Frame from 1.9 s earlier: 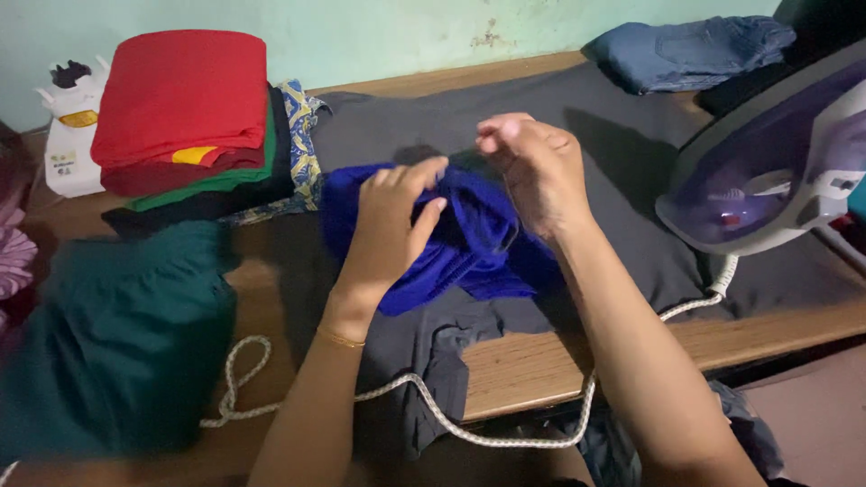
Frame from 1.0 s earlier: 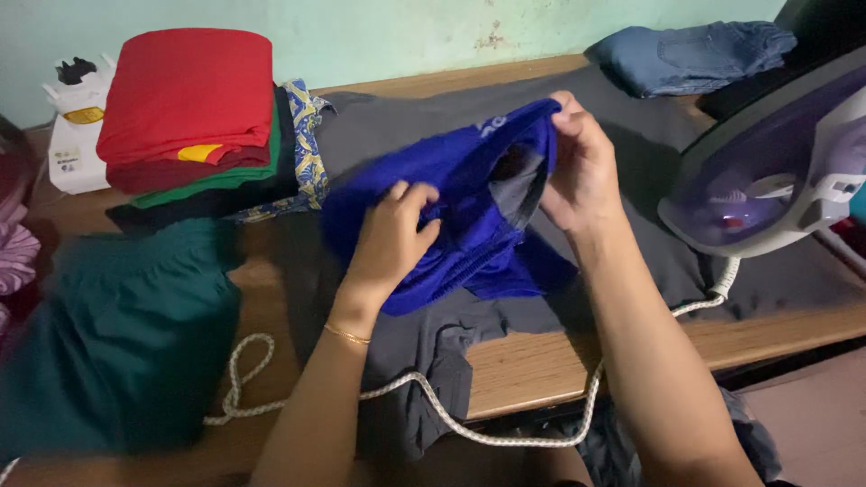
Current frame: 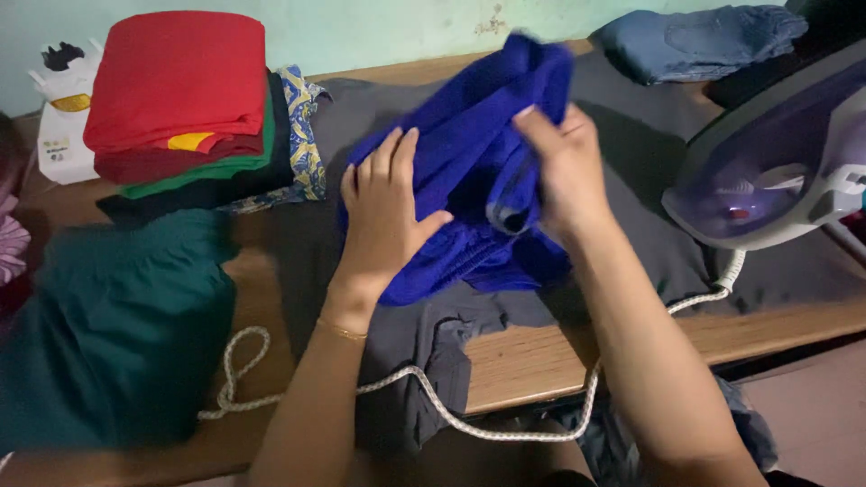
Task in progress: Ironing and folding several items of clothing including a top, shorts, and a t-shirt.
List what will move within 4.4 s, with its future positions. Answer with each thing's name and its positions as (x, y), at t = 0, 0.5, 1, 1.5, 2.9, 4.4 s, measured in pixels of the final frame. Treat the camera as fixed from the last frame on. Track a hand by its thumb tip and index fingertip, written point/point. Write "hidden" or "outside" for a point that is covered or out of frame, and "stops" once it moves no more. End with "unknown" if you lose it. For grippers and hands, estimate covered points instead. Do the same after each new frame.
blue shorts with grey stripes: (460, 183) (469, 166) (440, 216) (443, 214) (432, 217) (453, 242)
left hand: (447, 212)/(410, 134) (342, 163)/(334, 151) (410, 180)/(385, 209) (435, 180)/(411, 223) (325, 146)/(333, 163) (449, 190)/(440, 167)
right hand: (509, 120)/(503, 118) (625, 76)/(618, 66) (485, 154)/(497, 127) (459, 173)/(458, 172) (468, 184)/(470, 177) (452, 202)/(463, 164)

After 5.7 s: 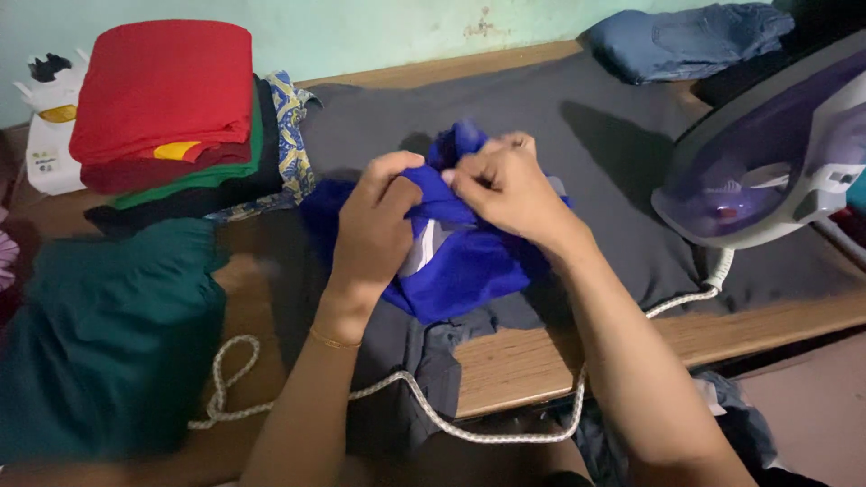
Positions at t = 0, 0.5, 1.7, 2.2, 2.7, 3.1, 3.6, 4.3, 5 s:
blue shorts with grey stripes: (451, 237) (447, 238) (456, 196) (460, 172) (444, 186) (450, 186) (479, 167) (466, 180) (484, 141)
left hand: (407, 196)/(419, 189) (399, 194)/(412, 191) (424, 195)/(418, 187) (378, 177)/(371, 143) (403, 181)/(386, 161) (394, 186)/(389, 157) (329, 164)/(323, 147) (353, 188)/(321, 131) (289, 69)/(289, 34)
right hand: (454, 176)/(472, 183) (459, 245)/(456, 249) (446, 206)/(443, 176) (512, 120)/(530, 105) (440, 185)/(455, 155) (489, 141)/(500, 123) (622, 96)/(639, 69) (588, 115)/(599, 92) (676, 48)/outside

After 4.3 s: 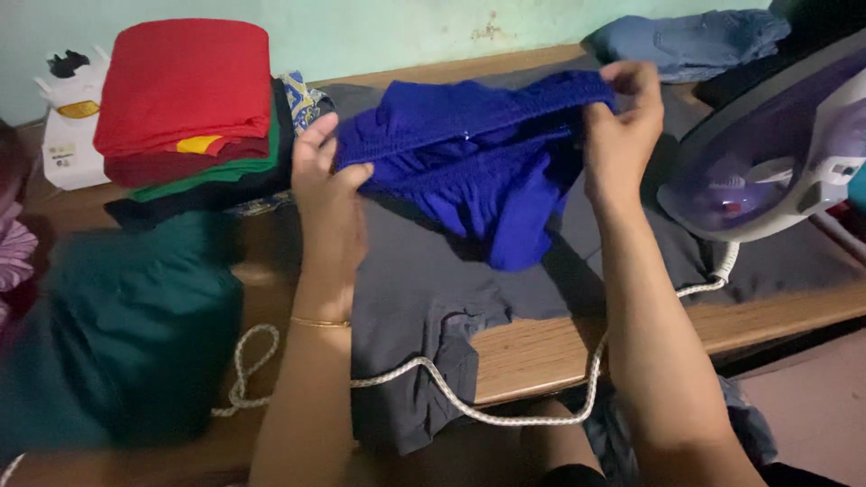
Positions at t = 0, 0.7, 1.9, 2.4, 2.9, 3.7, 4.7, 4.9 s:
blue shorts with grey stripes: (471, 162) (487, 119) (546, 157) (547, 132) (507, 135) (470, 243) (450, 242) (454, 243)
left hand: (368, 167)/(341, 116) (318, 55)/(320, 24) outside (463, 183)/(471, 194) (350, 101)/(322, 46) (412, 147)/(385, 99) (361, 219)/(346, 199) (360, 220)/(347, 193)
right hand: (583, 104)/(593, 83) (652, 35)/outside outside outside outside (626, 208)/(666, 181) (499, 215)/(510, 176) (500, 215)/(512, 176)

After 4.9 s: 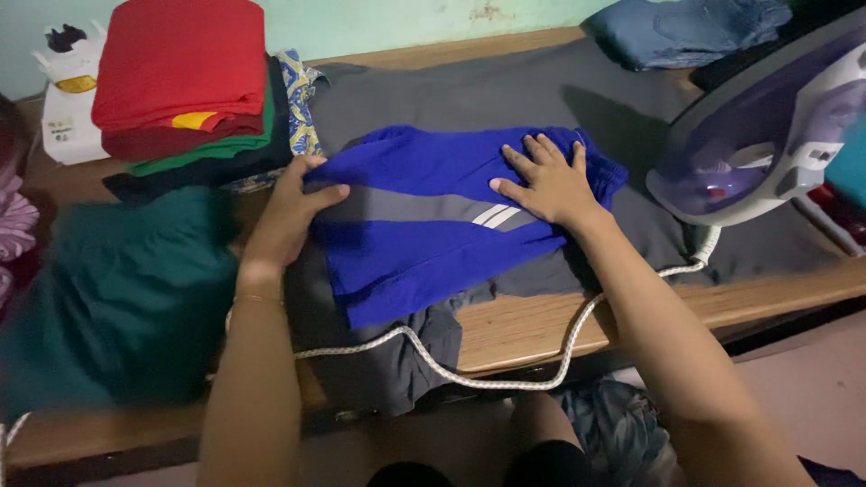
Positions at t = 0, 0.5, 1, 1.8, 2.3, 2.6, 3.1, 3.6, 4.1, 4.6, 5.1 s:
blue shorts with grey stripes: (447, 216) (446, 216) (445, 215) (444, 212) (445, 214) (453, 218) (465, 225) (465, 231) (470, 229) (479, 233) (482, 223)
purple and white clothes iron: (763, 127) (763, 127) (763, 127) (763, 127) (763, 127) (763, 127) (763, 127) (763, 127) (763, 127) (763, 127) (787, 111)
left hand: (348, 192)/(335, 164) (344, 195)/(341, 177) (335, 191)/(334, 184) (321, 183)/(313, 173) (322, 189)/(319, 171) (350, 214)/(357, 203) (391, 213)/(383, 213) (357, 225)/(348, 220) (434, 252)/(420, 190) (403, 209)/(387, 197) (390, 246)/(363, 211)
right hand: (495, 188)/(509, 148) (494, 185)/(508, 145) (495, 184)/(510, 146) (496, 183)/(511, 143) (494, 184)/(510, 144) (506, 181)/(520, 143) (508, 186)/(487, 147) (499, 215)/(482, 197) (479, 205)/(495, 145) (540, 162)/(563, 113) (771, 140)/(820, 134)

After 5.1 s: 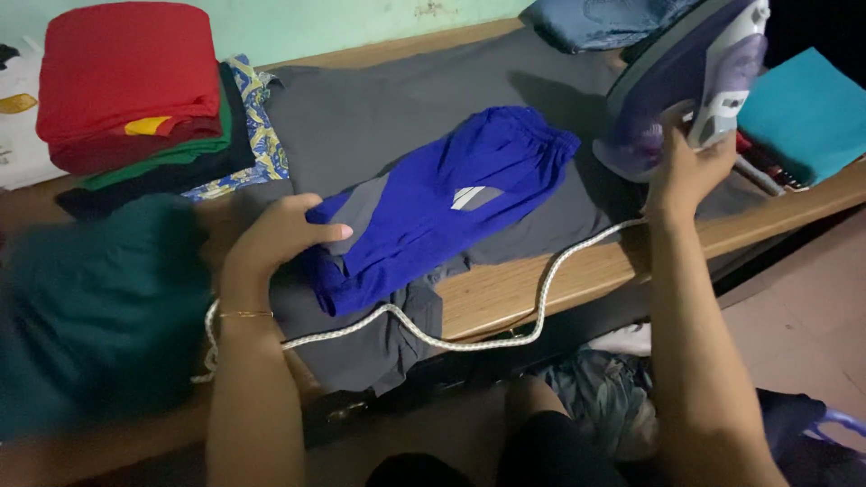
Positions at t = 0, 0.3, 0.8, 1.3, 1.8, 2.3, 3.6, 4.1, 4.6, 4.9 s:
blue shorts with grey stripes: (436, 210) (439, 214) (412, 259) (420, 233) (434, 217) (433, 218) (429, 232) (449, 207) (421, 202) (419, 199)
purple and white clothes iron: (683, 88) (651, 61) (466, 199) (486, 169) (528, 162) (536, 161) (510, 156) (687, 83) (689, 109) (676, 103)
left hand: (348, 237)/(318, 207) (346, 241)/(336, 219) (351, 242)/(341, 232) (349, 242)/(337, 217) (350, 245)/(338, 218) (345, 243)/(339, 218) (338, 236)/(334, 214) (341, 232)/(341, 198) (316, 208)/(311, 187) (319, 207)/(309, 153)
right hand: (674, 114)/(710, 106) (659, 79)/(677, 73) (427, 189)/(468, 155) (434, 159)/(475, 129) (478, 116)/(520, 102) (488, 127)/(533, 111) (506, 160)/(526, 120) (714, 75)/(719, 82) (720, 118)/(714, 128) (691, 131)/(685, 150)

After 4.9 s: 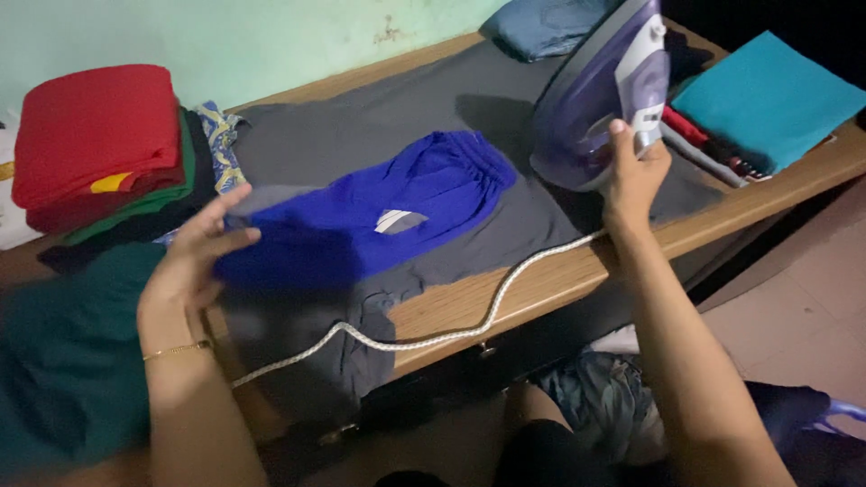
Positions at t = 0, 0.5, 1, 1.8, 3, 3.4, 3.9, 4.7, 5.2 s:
blue shorts with grey stripes: (365, 219) (449, 192) (463, 182) (421, 193) (413, 198) (415, 199) (414, 193) stops
left hand: (260, 238)/(253, 187) (459, 135)/(438, 107) (450, 136)/(418, 109) (416, 227)/(373, 168) (419, 246)/(364, 173) (417, 251)/(360, 175) (410, 260)/(354, 180) (333, 189)/(334, 209) (324, 183)/(312, 191)
right hand: (620, 123)/(618, 142) (624, 128)/(623, 143) (622, 128)/(622, 142) (430, 182)/(441, 176) (382, 184)/(409, 140) (389, 175)/(422, 134) (396, 164)/(431, 123) (441, 151)/(438, 149) (428, 134)/(438, 138)

